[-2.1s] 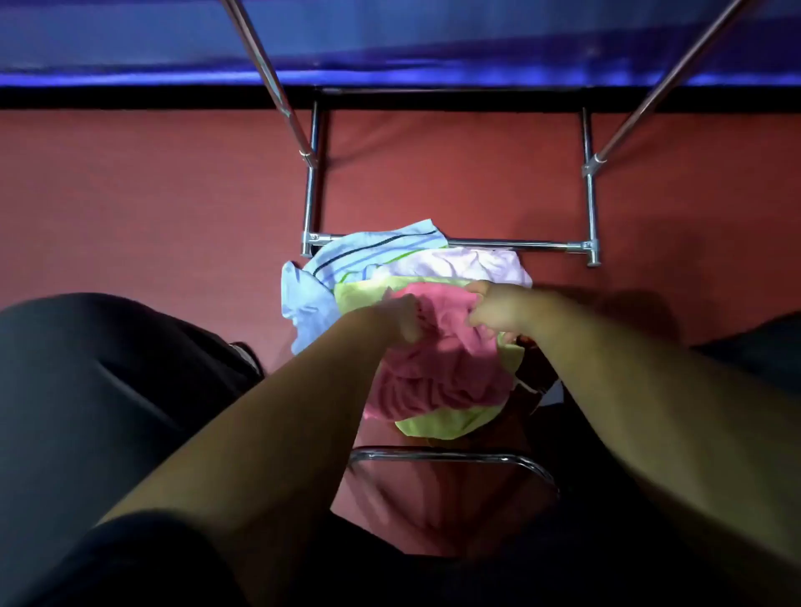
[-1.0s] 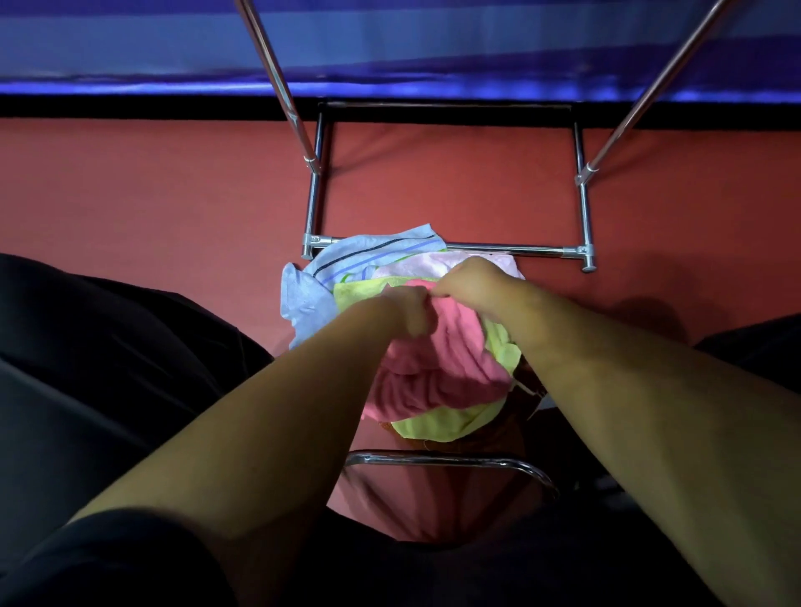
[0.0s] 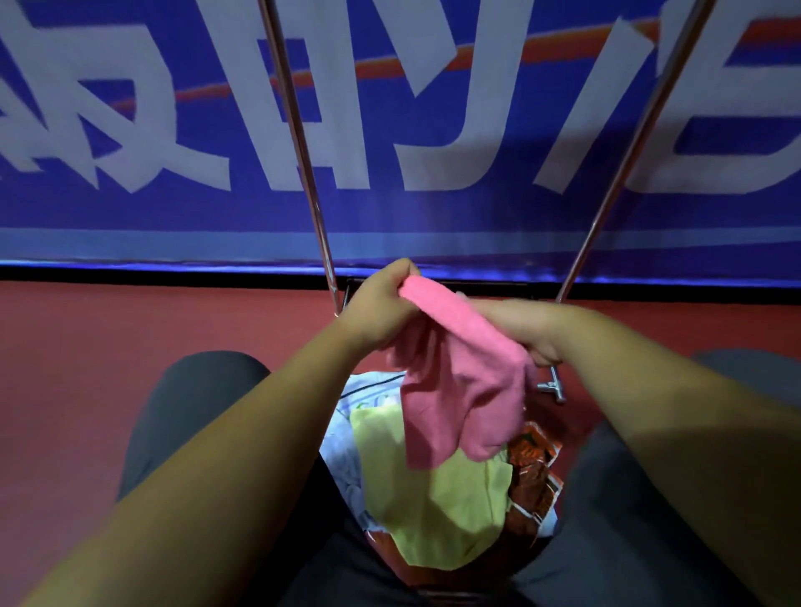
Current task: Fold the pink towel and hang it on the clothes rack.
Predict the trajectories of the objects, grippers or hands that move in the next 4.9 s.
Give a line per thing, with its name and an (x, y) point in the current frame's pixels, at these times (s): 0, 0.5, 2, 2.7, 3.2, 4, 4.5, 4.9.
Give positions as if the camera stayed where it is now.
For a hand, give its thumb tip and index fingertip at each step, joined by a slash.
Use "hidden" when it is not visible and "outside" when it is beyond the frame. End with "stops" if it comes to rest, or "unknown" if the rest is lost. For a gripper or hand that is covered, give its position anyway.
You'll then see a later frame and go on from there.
pink towel: (461, 373) (455, 372) (468, 360) (460, 363) (453, 387) (445, 398) (459, 375) (468, 298)
left hand: (420, 303)/(411, 297) (428, 366)/(442, 312) (431, 331)/(419, 332) (394, 307)/(396, 309) (426, 323)/(428, 325) (424, 336)/(424, 319) (447, 318)/(424, 314) (412, 213)/(400, 205)
right hand: (457, 303)/(453, 341) (457, 327)/(442, 309) (522, 258)/(524, 271) (511, 271)/(506, 283) (445, 307)/(446, 314) (438, 333)/(430, 330) (458, 292)/(451, 292) (525, 158)/(509, 161)

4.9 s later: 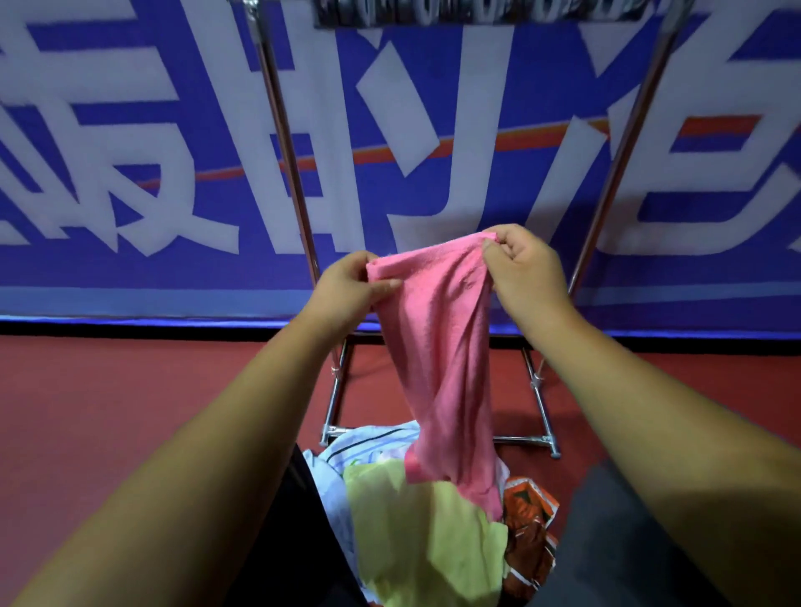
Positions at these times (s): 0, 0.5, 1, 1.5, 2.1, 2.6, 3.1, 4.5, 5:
pink towel: (447, 363) (428, 243) (412, 252) (427, 302) (417, 311) (413, 295) (427, 289) (432, 284) (451, 261)
left hand: (396, 287)/(386, 281) (375, 72)/(381, 69) (344, 12)/(353, 24) (369, 80)/(378, 88) (419, 138)/(446, 114) (418, 131)/(391, 116) (435, 190)/(440, 190) (423, 350)/(414, 343) (390, 292)/(389, 298)
right hand: (489, 245)/(476, 247) (546, 56)/(519, 63) (525, 31)/(500, 49) (481, 85)/(461, 96) (432, 100)/(419, 120) (435, 113)/(424, 118) (476, 57)/(458, 79) (448, 271)/(435, 269) (484, 281)/(501, 234)

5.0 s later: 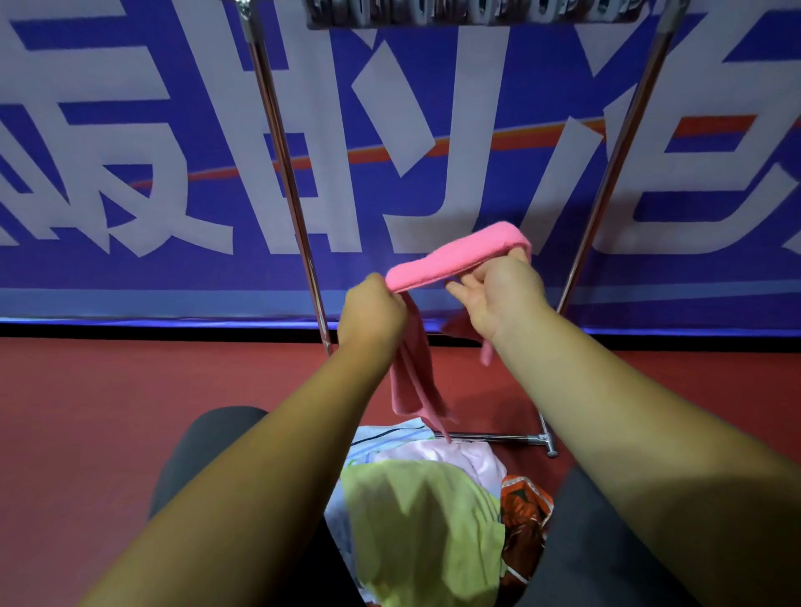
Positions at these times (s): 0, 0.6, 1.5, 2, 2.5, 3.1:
pink towel: (448, 260) (409, 286) (379, 97) (357, 99) (369, 153) (356, 118)
left hand: (387, 291)/(386, 298) (398, 171)/(400, 184) (271, 97)/(260, 96) (302, 168)/(294, 177) (342, 73)/(329, 76) outside
right hand: (481, 281)/(499, 233) (429, 244)/(475, 241) (394, 3)/(383, 25) (382, 19)/(366, 33) (367, 11)/(361, 30) outside

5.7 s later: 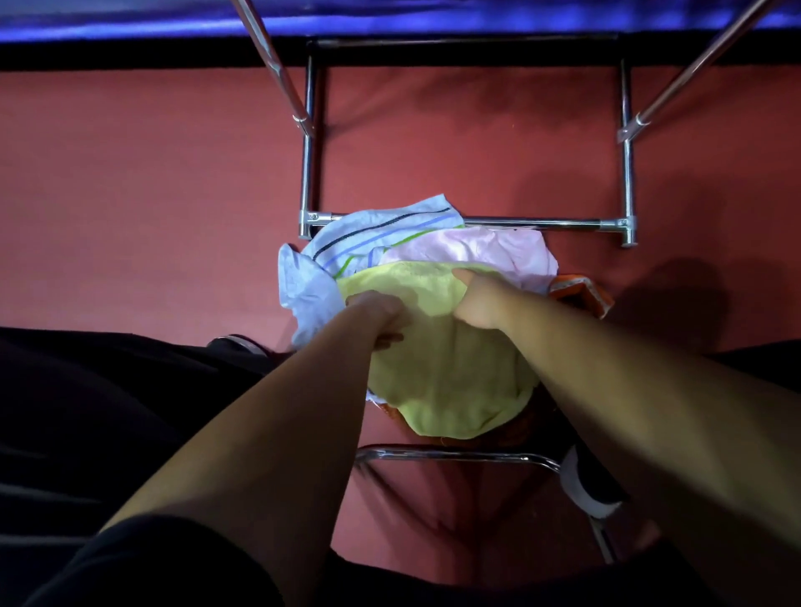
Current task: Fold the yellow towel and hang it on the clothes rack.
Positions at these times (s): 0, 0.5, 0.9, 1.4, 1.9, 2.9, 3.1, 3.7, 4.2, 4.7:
yellow towel: (444, 350) (443, 345) (455, 337) (489, 247) (509, 269) (484, 312) (510, 276) (538, 217) (511, 288) (486, 330)
left hand: (392, 316)/(391, 322) (389, 281)/(390, 272) (415, 271)/(427, 223) (402, 139)/(399, 112) (442, 205)/(429, 201) (479, 217)/(483, 153) (469, 189)/(431, 215) (307, 141)/(299, 162) (429, 191)/(454, 196) (437, 229)/(455, 207)
right hand: (455, 304)/(454, 271) (451, 285)/(437, 244) (460, 251)/(470, 234) (560, 127)/(570, 55) (634, 202)/(616, 194) (550, 81)/(568, 128) outside outside (548, 101)/(544, 132) (463, 201)/(453, 217)

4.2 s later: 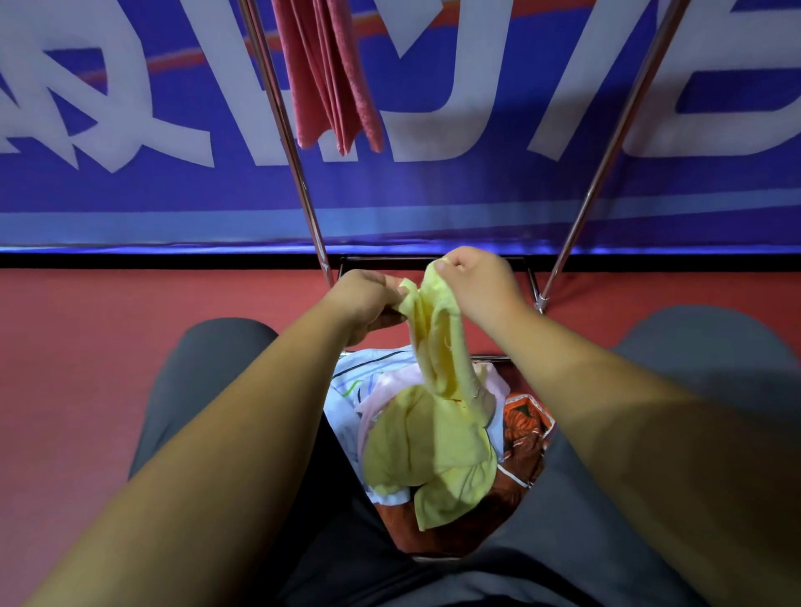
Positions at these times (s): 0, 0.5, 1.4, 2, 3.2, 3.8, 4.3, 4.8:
yellow towel: (441, 338) (431, 361) (438, 352) (444, 261) (407, 159) (401, 199) (407, 238) (403, 227)
left hand: (402, 296)/(411, 296) (405, 311)/(412, 302) (412, 289)/(415, 287) (398, 216)/(383, 218) outside (325, 13)/outside (391, 58)/(390, 28) (402, 71)/(406, 15)
right hand: (440, 264)/(443, 275) (415, 298)/(413, 308) (427, 280)/(423, 287) (498, 168)/(483, 175) outside outside (402, 26)/(397, 29) (414, 32)/(403, 16)

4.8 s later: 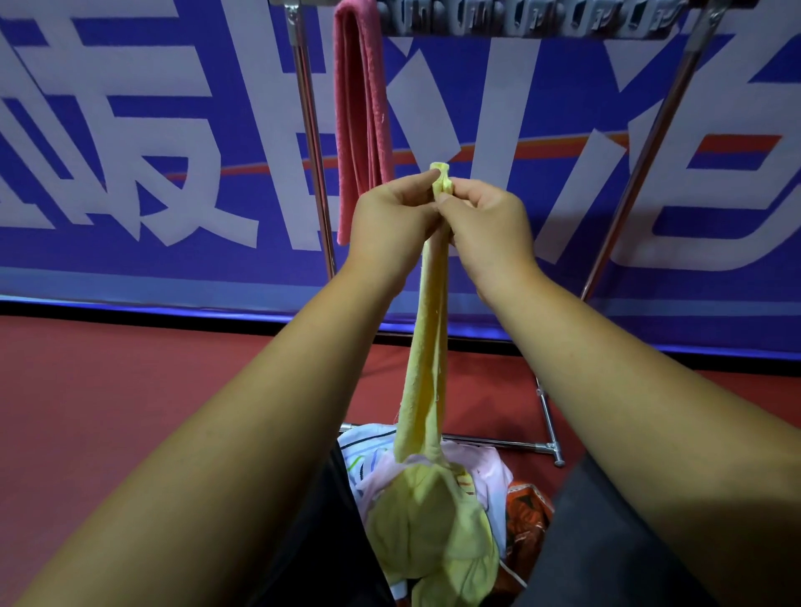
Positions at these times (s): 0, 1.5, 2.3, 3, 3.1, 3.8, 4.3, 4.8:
yellow towel: (427, 325) (419, 311) (451, 350) (450, 315) (456, 319) (447, 346) (442, 341) (428, 311)
left hand: (435, 217)/(440, 182) (379, 201)/(387, 209) (439, 385)/(442, 384) (415, 348)/(410, 354) (408, 344)/(407, 345) (434, 341)/(433, 325) (402, 352)/(408, 336) (383, 317)/(393, 288)
right hand: (445, 195)/(437, 182) (453, 257)/(405, 295) (461, 334)/(456, 325) (456, 342)/(452, 318) (458, 341)/(461, 321) (459, 357)/(463, 358) (465, 353)/(465, 324) (464, 333)/(460, 310)

